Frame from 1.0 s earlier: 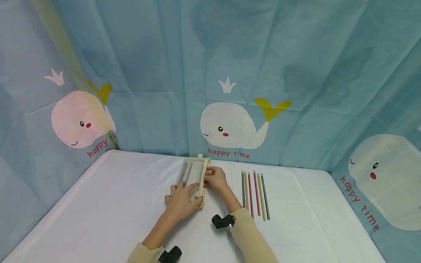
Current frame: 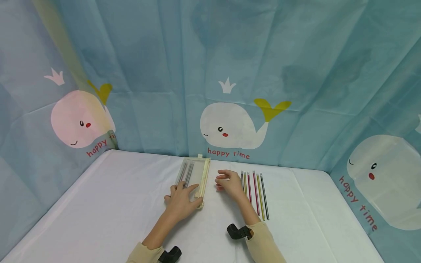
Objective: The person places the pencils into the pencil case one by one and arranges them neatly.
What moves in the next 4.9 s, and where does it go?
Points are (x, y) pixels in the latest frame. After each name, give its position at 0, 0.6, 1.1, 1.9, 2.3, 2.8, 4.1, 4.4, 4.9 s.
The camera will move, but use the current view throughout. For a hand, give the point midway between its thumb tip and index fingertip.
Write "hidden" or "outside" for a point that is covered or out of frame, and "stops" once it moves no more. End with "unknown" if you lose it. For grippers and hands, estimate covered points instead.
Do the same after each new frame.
black striped pencil: (242, 187) (242, 187) (242, 187) (242, 187) (241, 196) (237, 197) (232, 196) stops
right hand: (212, 177) (221, 178) (226, 177) (236, 177) (235, 178) (234, 181) (229, 184) stops

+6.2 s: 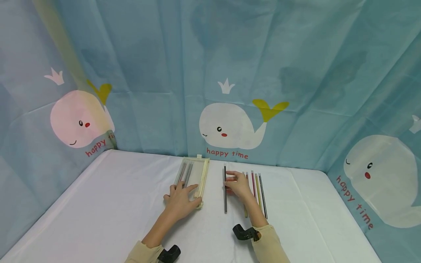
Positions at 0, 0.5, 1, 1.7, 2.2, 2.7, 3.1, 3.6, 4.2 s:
black striped pencil: (225, 189) (221, 189) (217, 188) (208, 186) (204, 188) hidden hidden hidden hidden
right hand: (221, 179) (216, 180) (211, 179) (202, 177) (199, 174) (197, 173) (196, 173) (198, 175) (210, 177)

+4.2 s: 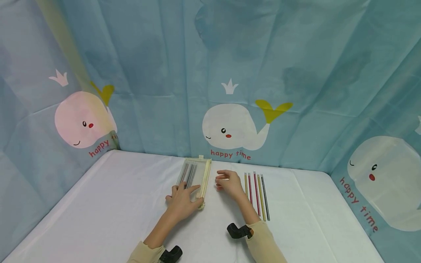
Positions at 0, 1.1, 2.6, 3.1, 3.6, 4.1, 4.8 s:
yellow striped pencil: (247, 191) (247, 191) (242, 197) (241, 197) (239, 196) stops
right hand: (212, 178) (231, 178) (236, 183) stops

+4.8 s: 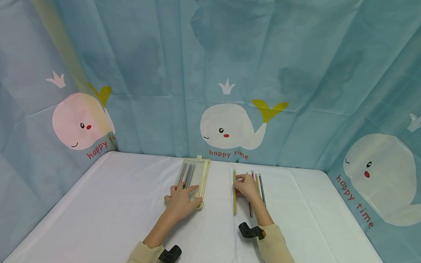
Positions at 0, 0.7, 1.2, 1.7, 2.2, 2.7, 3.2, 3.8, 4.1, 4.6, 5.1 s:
yellow striped pencil: (235, 192) (233, 189) (230, 189) (224, 190) (220, 192) (217, 193) (212, 190) (209, 189) (206, 188) (204, 188) hidden
right hand: (231, 182) (229, 179) (225, 179) (220, 179) (214, 182) (211, 182) (207, 180) (203, 178) (202, 178) (200, 175) (199, 174)

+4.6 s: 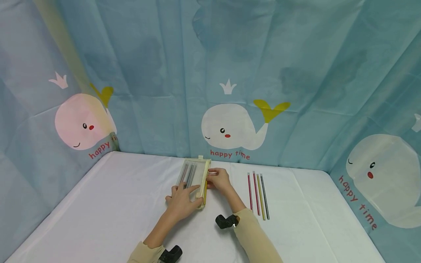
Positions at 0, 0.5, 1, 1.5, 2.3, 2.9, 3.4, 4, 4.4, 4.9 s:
right hand: (202, 176) (200, 175) (199, 175) (208, 175) (226, 175) (236, 175) (242, 176) (242, 180) (241, 183) (239, 186)

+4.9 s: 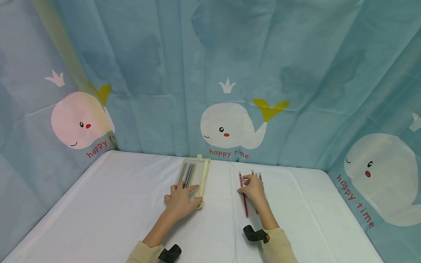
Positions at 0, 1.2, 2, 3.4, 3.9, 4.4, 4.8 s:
red striped pencil: (243, 194) (244, 193) (241, 192) (230, 191) (223, 189) (218, 188) (213, 187)
right hand: (237, 185) (238, 184) (236, 182) (226, 180) (217, 179) (212, 178) (207, 176)

